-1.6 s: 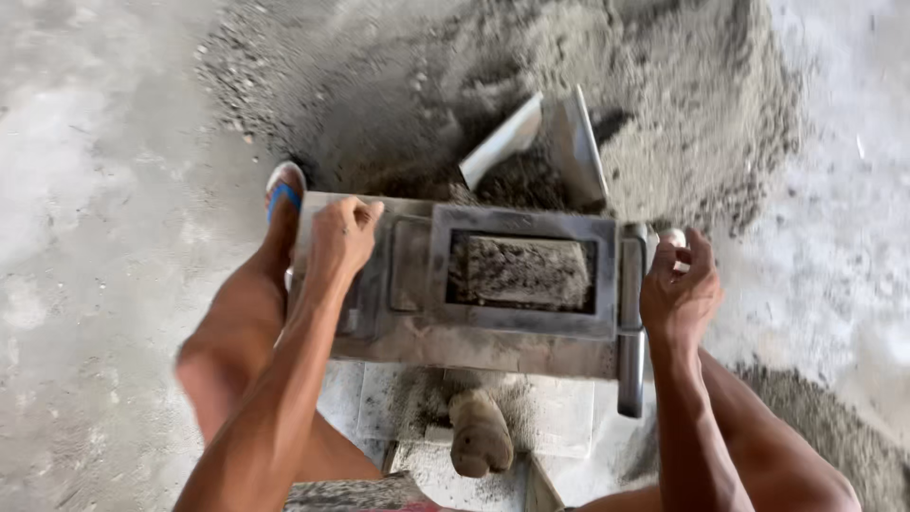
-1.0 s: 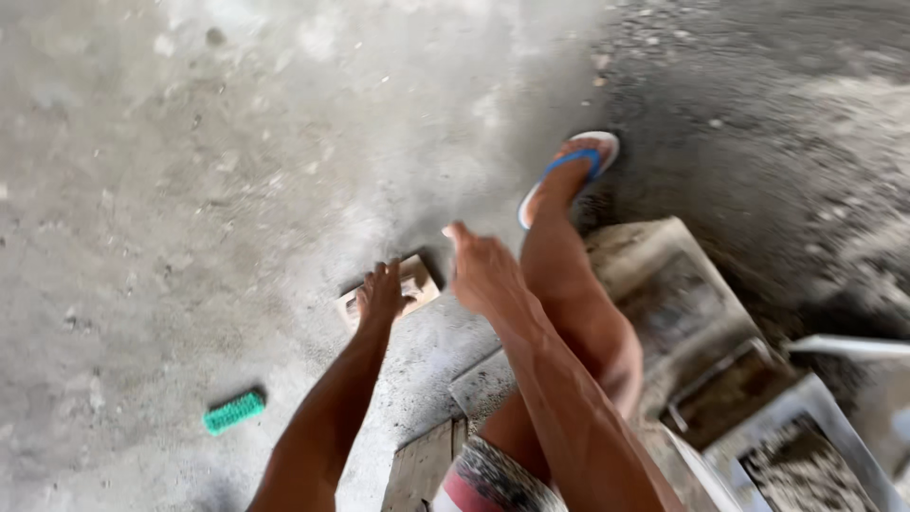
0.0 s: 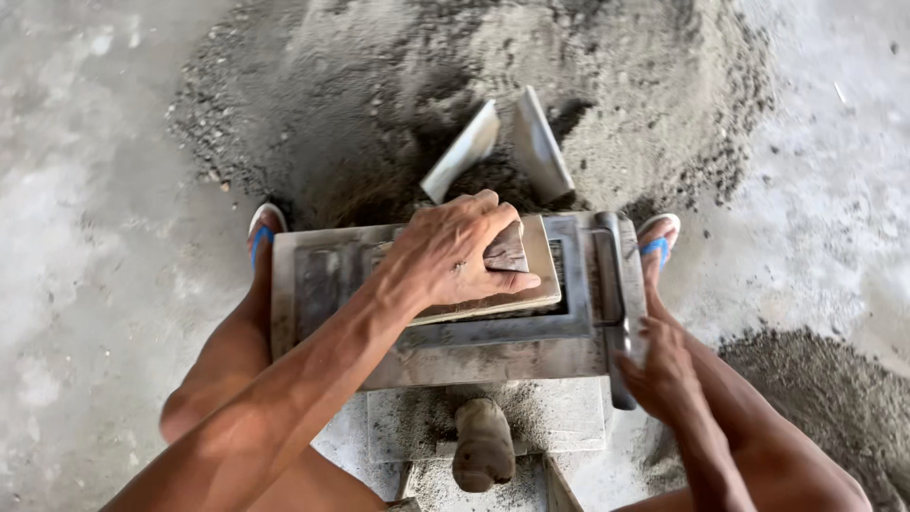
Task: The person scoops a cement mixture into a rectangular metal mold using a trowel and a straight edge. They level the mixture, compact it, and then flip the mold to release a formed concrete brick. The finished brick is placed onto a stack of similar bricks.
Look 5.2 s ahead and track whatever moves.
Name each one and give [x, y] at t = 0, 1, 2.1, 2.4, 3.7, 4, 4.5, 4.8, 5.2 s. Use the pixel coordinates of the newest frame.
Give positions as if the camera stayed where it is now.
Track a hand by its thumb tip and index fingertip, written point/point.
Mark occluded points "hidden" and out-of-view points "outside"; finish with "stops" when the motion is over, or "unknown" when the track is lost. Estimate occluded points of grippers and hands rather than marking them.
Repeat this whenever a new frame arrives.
wooden tamping block with handle: [483, 267] [524, 288] [483, 277] [483, 282] [491, 279] [447, 263] [116, 492] [216, 426] hidden
steel pipe: [614, 310] [611, 306] [568, 298] [544, 345] [597, 302] [613, 316] stops
left hand: [533, 294]/[506, 241] [575, 329]/[524, 237] [453, 339]/[437, 254] [456, 338]/[443, 257] [515, 308]/[501, 260] [471, 294]/[456, 238] [177, 478]/[134, 449] [246, 435]/[218, 406] [325, 262]/[322, 235]
right hand: [612, 363]/[638, 333] [606, 306]/[590, 319] [542, 306]/[537, 331] [534, 299]/[512, 336] [637, 333]/[637, 320] [505, 288]/[468, 241] [150, 487]/[106, 463] [159, 439]/[125, 425] [496, 322]/[482, 302]

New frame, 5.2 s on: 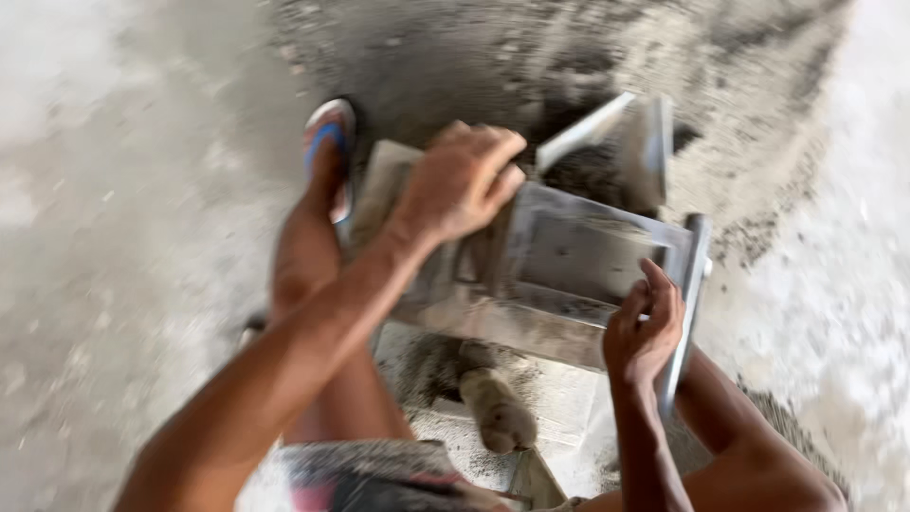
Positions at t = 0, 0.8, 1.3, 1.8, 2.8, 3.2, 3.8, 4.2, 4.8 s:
flat metal scoop trowel: hidden hidden outside [600, 508] outside [660, 330] [583, 289] [671, 305] [688, 266]
left hand: [517, 180]/[522, 153] [813, 367]/[833, 352] outside outside outside/[900, 385] [630, 285]/[637, 256] [538, 239]/[553, 204] [606, 270]/[615, 236] [604, 269]/[611, 235]
right hand: [649, 295]/[645, 272] [901, 458]/[901, 452] outside outside outside [651, 361]/[660, 355] [580, 308]/[601, 302] [675, 321]/[723, 296] [690, 285]/[700, 260]

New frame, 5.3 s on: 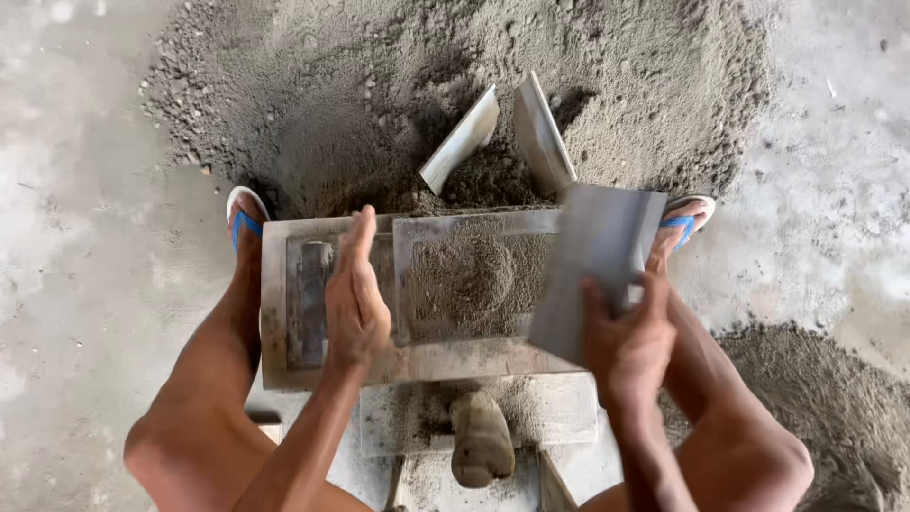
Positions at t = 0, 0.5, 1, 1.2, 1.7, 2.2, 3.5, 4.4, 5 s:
flat metal scoop trowel: [594, 274] [566, 271] [596, 223] [598, 227] [587, 288] [541, 286] [818, 489] stops
dark metal press lid: [313, 300] [313, 300] [313, 300] [313, 300] [313, 300] [313, 300] [313, 300] [312, 300] [364, 275]
left hand: [362, 273]/[371, 223] [450, 266]/[451, 224] [447, 250]/[454, 214] [451, 255]/[456, 216] [497, 274]/[509, 234] [436, 283]/[447, 237] [727, 232]/[732, 223] [334, 261]/[319, 251] [397, 289]/[357, 257]
right hand: [589, 293]/[630, 289] [581, 282]/[625, 244] [607, 238]/[633, 208] [611, 238]/[633, 207] [596, 296]/[625, 301] [557, 303]/[601, 270] [660, 359]/[657, 331] [463, 302]/[445, 273] [657, 320]/[625, 338]

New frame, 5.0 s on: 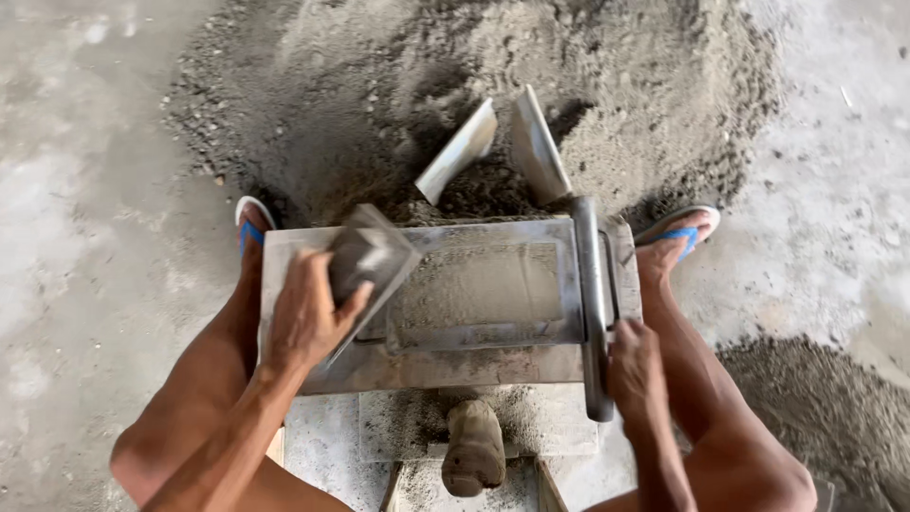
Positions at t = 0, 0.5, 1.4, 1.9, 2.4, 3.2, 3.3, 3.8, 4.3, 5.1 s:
steel pipe: [593, 309] [589, 303] [585, 293] [513, 334] [517, 347] [499, 355] [509, 347] [526, 349] [515, 359] [611, 301]
dark metal press lid: [353, 282] [482, 283] [488, 282] [475, 278] [476, 284] [474, 287] [471, 283] [476, 283] [480, 279] [485, 288]
left hand: [370, 295]/[334, 265] [518, 314]/[500, 272] [524, 327]/[501, 250] [453, 342]/[432, 256] [458, 347]/[437, 261] [441, 324]/[436, 263] [452, 343]/[432, 261] [453, 345]/[435, 264] [464, 336]/[444, 255] [369, 246]/[370, 251]
right hand: [626, 330]/[597, 346] [627, 313]/[621, 315] [576, 305]/[582, 283] [498, 330]/[508, 333] [498, 312]/[499, 337] [476, 317]/[474, 346] [478, 310]/[480, 343] [512, 313]/[509, 343] [504, 337]/[501, 359] [633, 335]/[644, 356]

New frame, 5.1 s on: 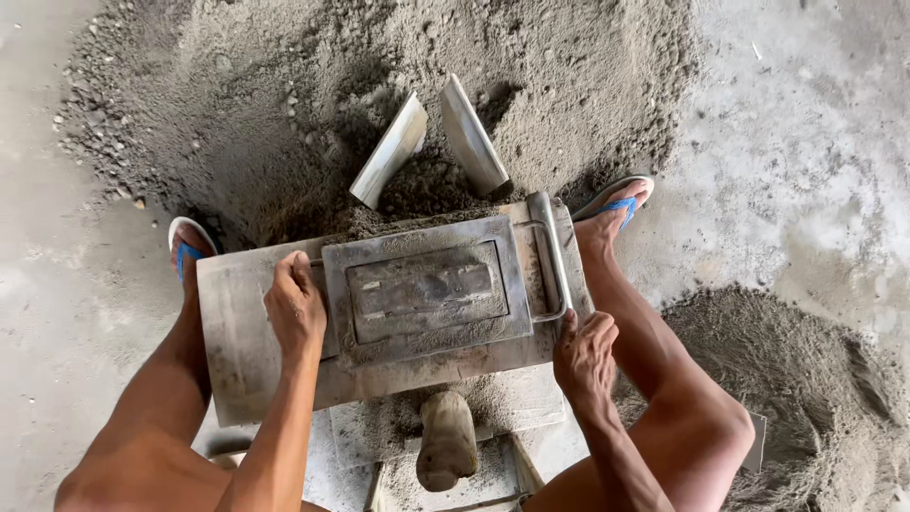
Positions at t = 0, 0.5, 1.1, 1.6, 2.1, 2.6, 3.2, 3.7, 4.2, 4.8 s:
rectangular metal mold with handles: [428, 290] [426, 314] [413, 295] [466, 485] [451, 411] [440, 414] stops
dark metal press lid: [427, 290] [424, 320] [406, 297] [467, 493] [470, 511] [465, 484] [426, 456] [243, 333] [262, 338] [262, 338]
gray concrete brick: hidden hidden hidden [459, 423] [457, 467] [457, 467] [457, 467] [457, 467] [457, 467] [464, 434]
left hand: [298, 265]/[302, 269] [293, 286]/[308, 306] [332, 212]/[318, 230] [342, 460]/[339, 484] [365, 422]/[360, 431] outside/[471, 495] [449, 498]/[431, 452] [274, 335]/[224, 338] [332, 456]/[376, 456] [346, 421]/[383, 419]
right hand: [573, 317]/[586, 333] [517, 255]/[520, 258] [534, 299]/[530, 302] [592, 420]/[582, 456] [537, 376]/[524, 385] outside/[543, 488] [509, 498]/[499, 439] [257, 321]/[228, 280] [589, 435]/[571, 422] [541, 401]/[515, 408]

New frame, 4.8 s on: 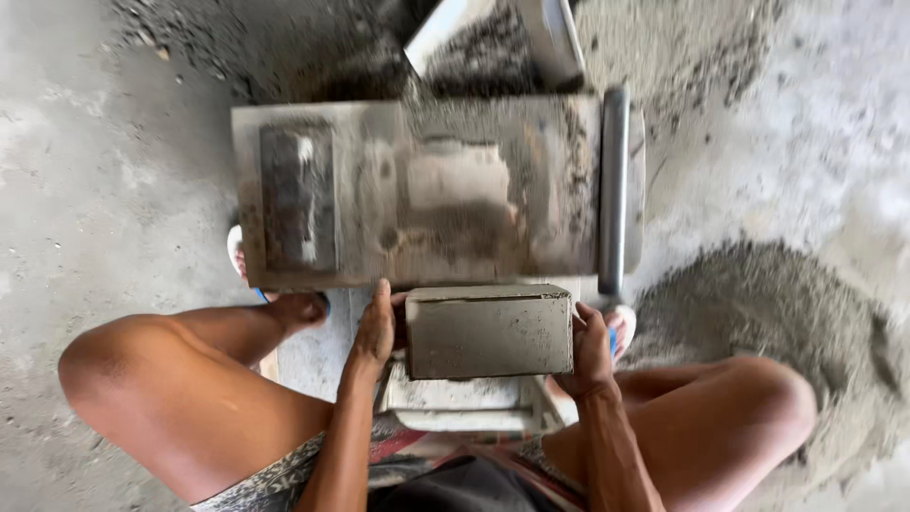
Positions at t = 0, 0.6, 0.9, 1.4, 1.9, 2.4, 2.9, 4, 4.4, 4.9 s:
gray concrete brick: [489, 333] hidden hidden hidden hidden outside outside outside outside hidden

